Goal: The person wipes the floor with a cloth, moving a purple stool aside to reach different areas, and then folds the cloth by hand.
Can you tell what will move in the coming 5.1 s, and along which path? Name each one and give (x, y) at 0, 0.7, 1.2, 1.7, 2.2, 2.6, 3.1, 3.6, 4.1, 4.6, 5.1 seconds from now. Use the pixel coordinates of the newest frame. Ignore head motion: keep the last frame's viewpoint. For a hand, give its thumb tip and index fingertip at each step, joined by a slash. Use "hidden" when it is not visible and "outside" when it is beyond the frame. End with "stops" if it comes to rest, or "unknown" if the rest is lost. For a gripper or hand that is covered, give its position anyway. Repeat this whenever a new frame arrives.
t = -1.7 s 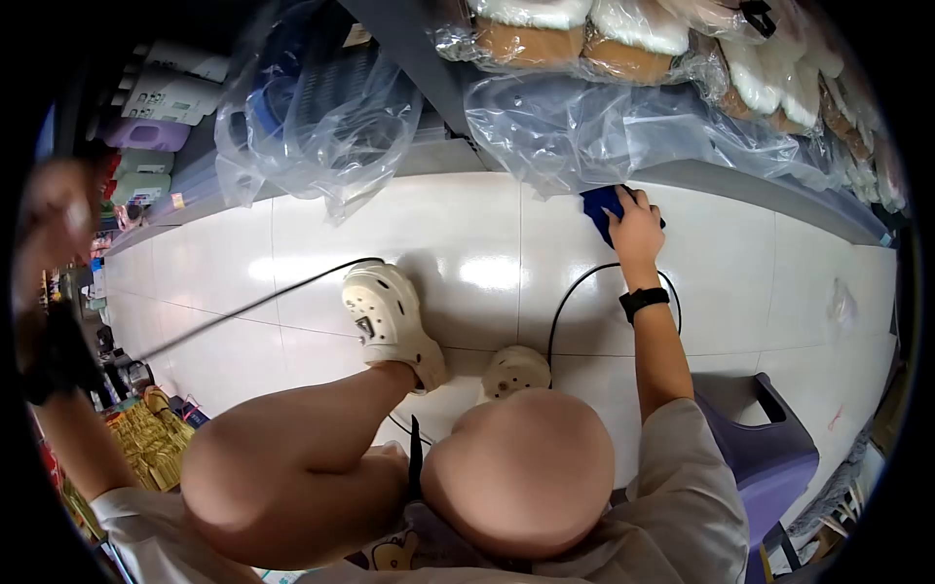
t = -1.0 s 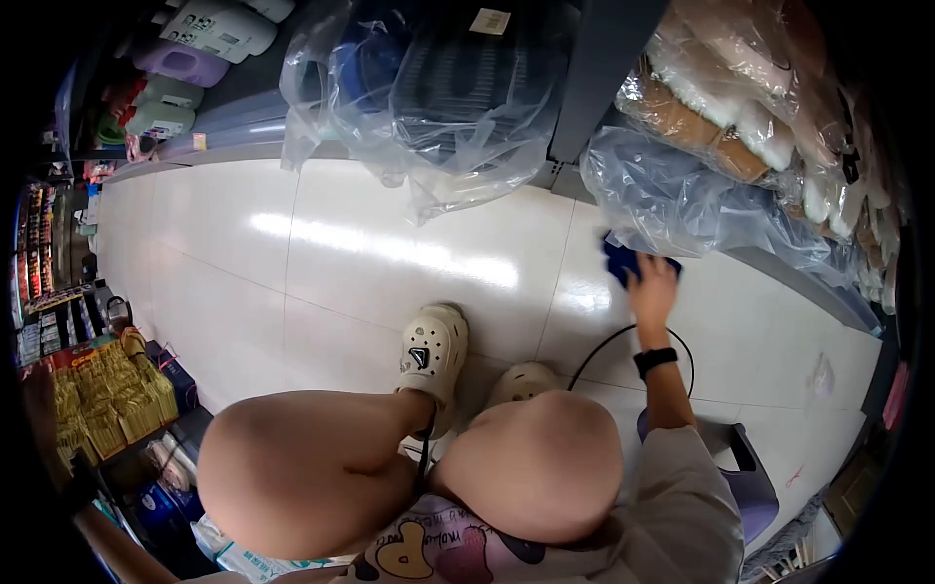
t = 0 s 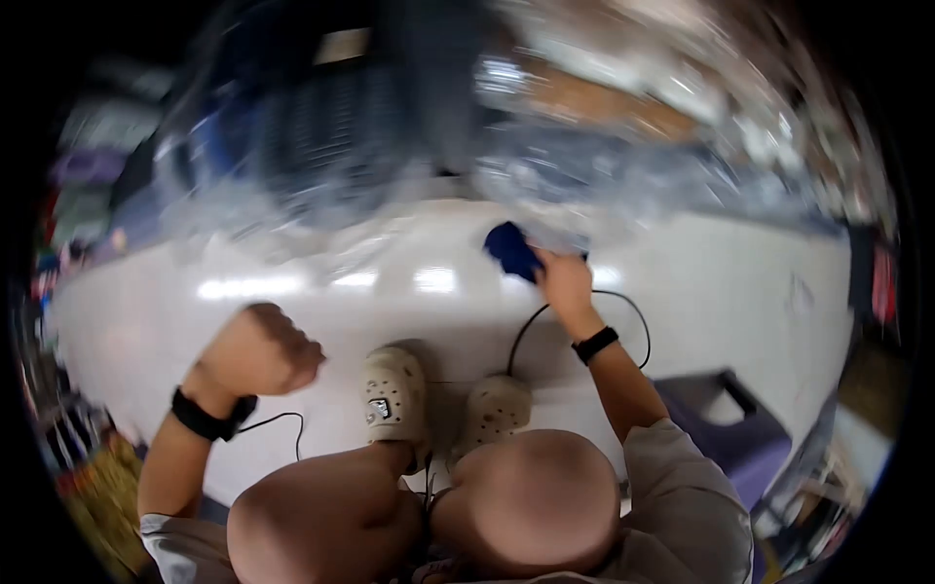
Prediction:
dark blue cloth: (519, 251) (675, 274) (591, 264) (591, 264) (591, 264) (591, 264) (591, 264) (587, 267) (654, 320) (682, 316) (549, 333)
left hand: (312, 356)/(291, 360) (462, 414)/(440, 408) (462, 413)/(440, 410) (485, 408)/(464, 404) (482, 404)/(467, 399) (479, 393)/(467, 388) (481, 388)/(465, 380) (474, 394)/(457, 388) (482, 395)/(470, 388) (476, 393)/(462, 386) (479, 384)/(466, 378)
right hand: (541, 276)/(534, 245) (673, 281)/(690, 272) (593, 346)/(593, 340) (649, 438)/(645, 432) (614, 478)/(611, 479) outside (622, 363)/(648, 342) (577, 287)/(590, 258) (654, 329)/(676, 316) (687, 315)/(701, 318) (559, 351)/(551, 328)

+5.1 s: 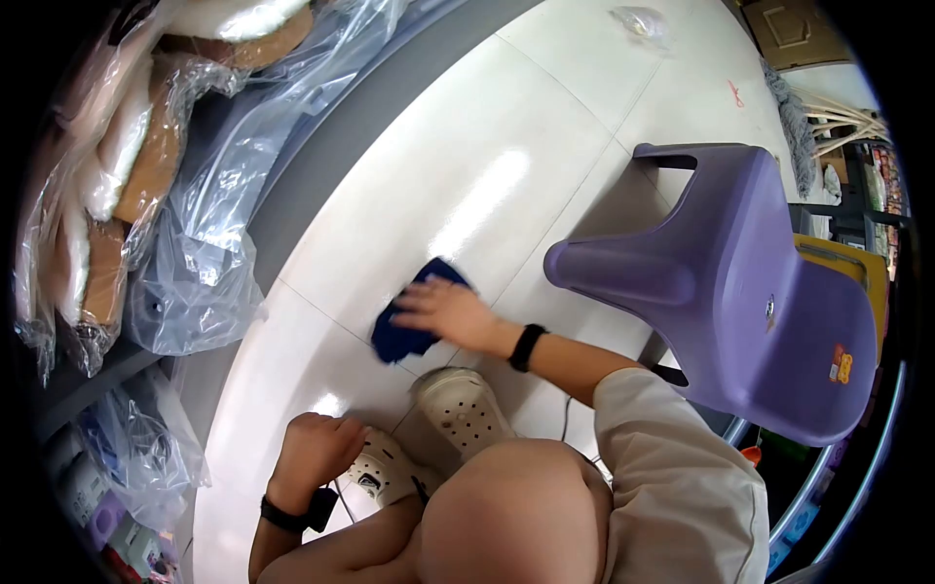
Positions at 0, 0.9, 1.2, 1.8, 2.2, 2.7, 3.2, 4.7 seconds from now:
dark blue cloth: (415, 312) (459, 293) (465, 292) (465, 292) (465, 292) (465, 292) (465, 292) (657, 210)
purple plastic stool with backrest: (738, 283) (738, 283) (738, 283) (761, 255) (770, 235) (774, 240) (784, 201) (775, 189)
left hand: (362, 433)/(347, 439) (365, 440)/(346, 449) (357, 444)/(343, 452) (345, 444)/(331, 452) (345, 448)/(331, 457) (362, 433)/(345, 437) (356, 438)/(341, 443) (341, 452)/(326, 456)
right hand: (429, 323)/(399, 317) (466, 316)/(448, 283) (522, 304)/(528, 259) (654, 181)/(638, 174) (620, 242)/(619, 236) (750, 306)/(799, 323) (772, 238)/(788, 231) (658, 210)/(680, 197)

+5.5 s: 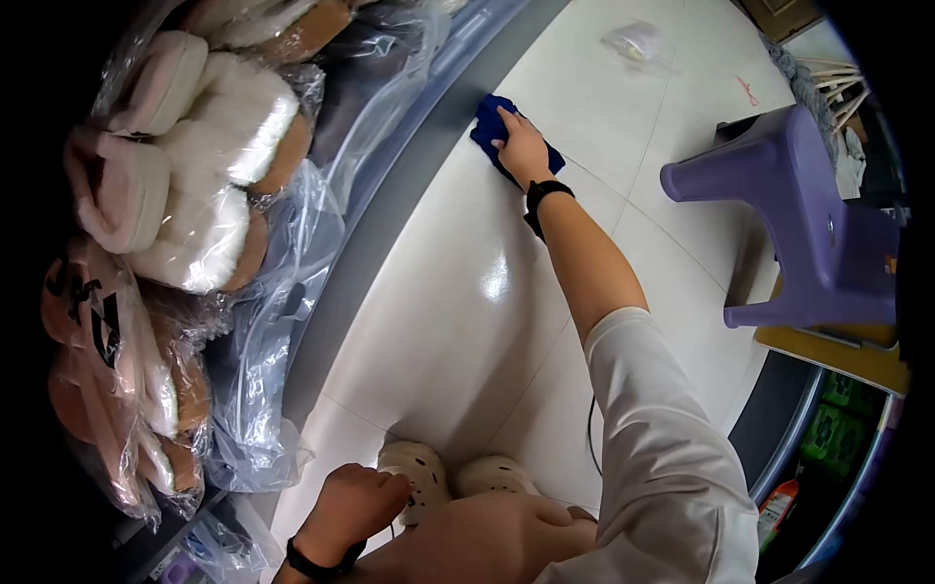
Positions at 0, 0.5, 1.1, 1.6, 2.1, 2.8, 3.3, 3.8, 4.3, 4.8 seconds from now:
dark blue cloth: (507, 137) (402, 337) (681, 270) (435, 317) (391, 400) (456, 416) (553, 346) (696, 379) (681, 383) (580, 263)
left hand: (408, 491)/(393, 494) (423, 478)/(413, 475) (384, 481)/(373, 483) (354, 522)/(345, 528) (354, 535)/(346, 537) (366, 521)/(354, 527) (374, 511)/(360, 519) (391, 500)/(378, 505) (415, 489)/(403, 493) (417, 503)/(405, 505)
right hand: (493, 140)/(499, 107) (409, 364)/(378, 358) (677, 269)/(695, 253) (438, 340)/(423, 315) (402, 420)/(375, 428) (470, 440)/(452, 455) (570, 359)/(546, 360) (697, 378)/(716, 371) (683, 379)/(703, 378) (575, 277)/(585, 246)

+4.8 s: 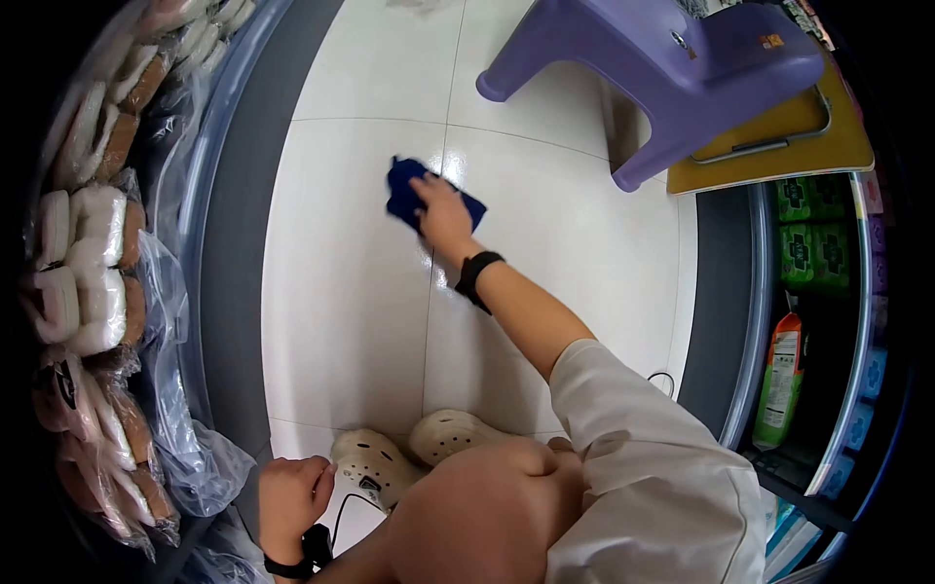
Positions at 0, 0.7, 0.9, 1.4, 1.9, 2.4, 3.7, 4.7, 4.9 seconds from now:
dark blue cloth: (425, 197) (498, 151) (556, 170) (390, 196) (477, 238) (566, 222) (566, 167) (500, 156) (530, 148)
left hand: (331, 469)/(324, 476) (339, 463)/(332, 469) (338, 464)/(329, 469) (347, 458)/(337, 467) (342, 463)/(335, 469) (356, 450)/(344, 457) (352, 451)/(342, 457) (360, 441)/(352, 444) (353, 439)/(345, 442)
right hand: (419, 212)/(414, 179) (504, 156)/(506, 132) (559, 172)/(573, 151) (393, 207)/(370, 189) (497, 251)/(469, 255) (580, 224)/(572, 205) (568, 179)/(581, 156) (482, 160)/(494, 135) (513, 149)/(531, 129)

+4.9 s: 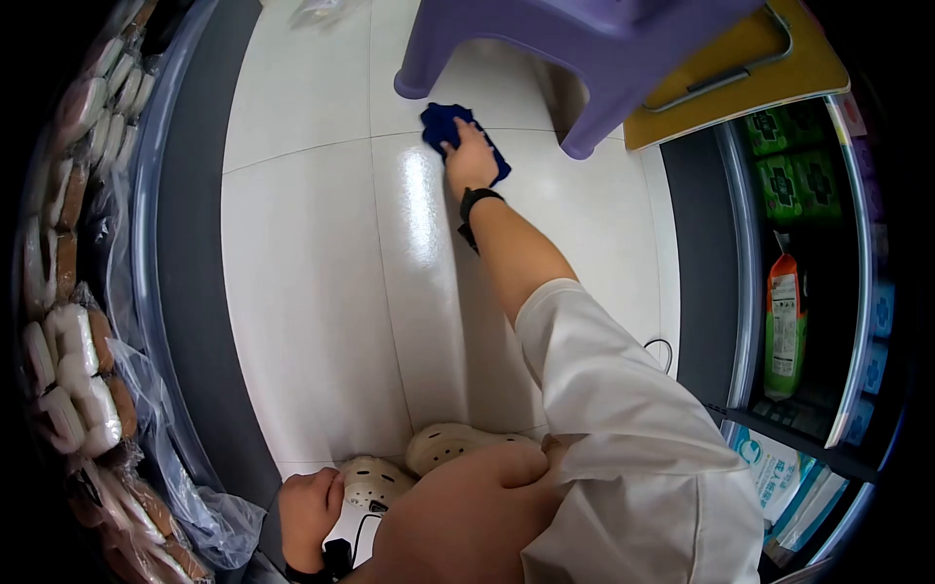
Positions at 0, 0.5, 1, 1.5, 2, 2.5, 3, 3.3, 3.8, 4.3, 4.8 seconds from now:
dark blue cloth: (459, 140) (469, 127) (422, 320) (457, 303) (632, 312) (629, 314) (629, 311) (633, 317) (632, 326) stops
purple plastic stool with backrest: (573, 26) (573, 26) (573, 26) (573, 26) (573, 26) (573, 26) (573, 26) (573, 26) (601, 18) (599, 23) (590, 8)
left hand: (340, 478)/(335, 482) (342, 482)/(336, 488) (343, 475)/(336, 480) (344, 475)/(335, 482) (352, 471)/(345, 475) (360, 450)/(351, 451) (344, 440)/(336, 444) (342, 444)/(334, 449) (343, 447)/(330, 455) (341, 454)/(328, 462) (346, 440)/(334, 447)
right hand: (443, 145)/(458, 119) (477, 141)/(482, 121) (435, 342)/(411, 319) (471, 317)/(464, 278) (622, 326)/(640, 317) (621, 322)/(637, 311) (621, 323)/(637, 315) (620, 334)/(645, 312) (579, 126)/(628, 112) (582, 112)/(634, 105) (593, 86)/(638, 84)

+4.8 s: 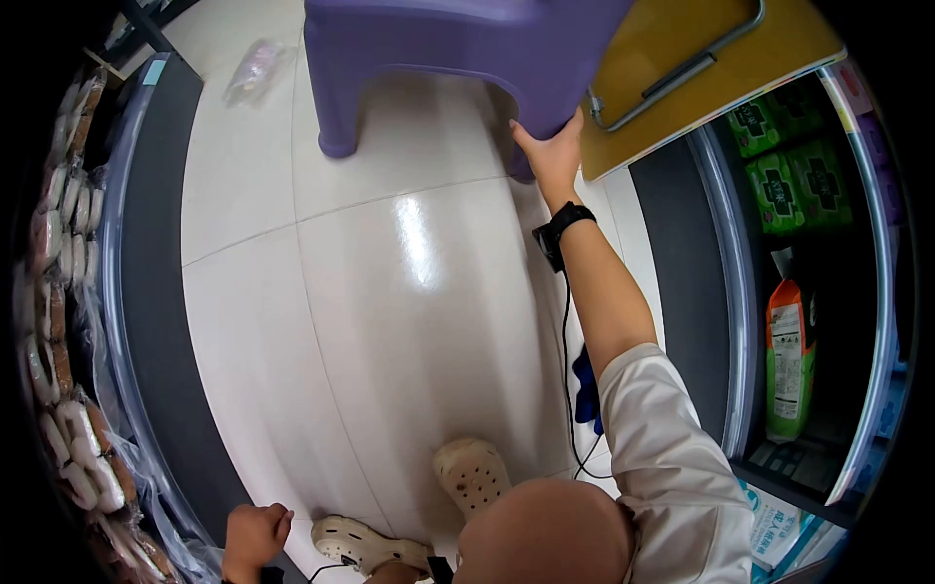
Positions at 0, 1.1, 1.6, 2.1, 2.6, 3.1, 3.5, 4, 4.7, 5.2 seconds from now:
dark blue cloth: (587, 388) (600, 380) (601, 375) (591, 237) (508, 205) (581, 230) (642, 381) (604, 283) (649, 341) (628, 387)
left hand: (289, 516)/(280, 521) (296, 522)/(285, 523) (312, 531)/(299, 532) (347, 528)/(333, 528) (353, 530)/(338, 529) (352, 534)/(340, 535) (361, 530)/(347, 528) stops
right hand: (511, 123)/(575, 104) (593, 391)/(631, 363) (585, 382)/(612, 358) (577, 238)/(596, 212) (496, 216)/(499, 181) (584, 223)/(599, 198) (639, 386)/(656, 372) (585, 282)/(606, 259) (649, 339)/(668, 317) (617, 393)/(636, 375)

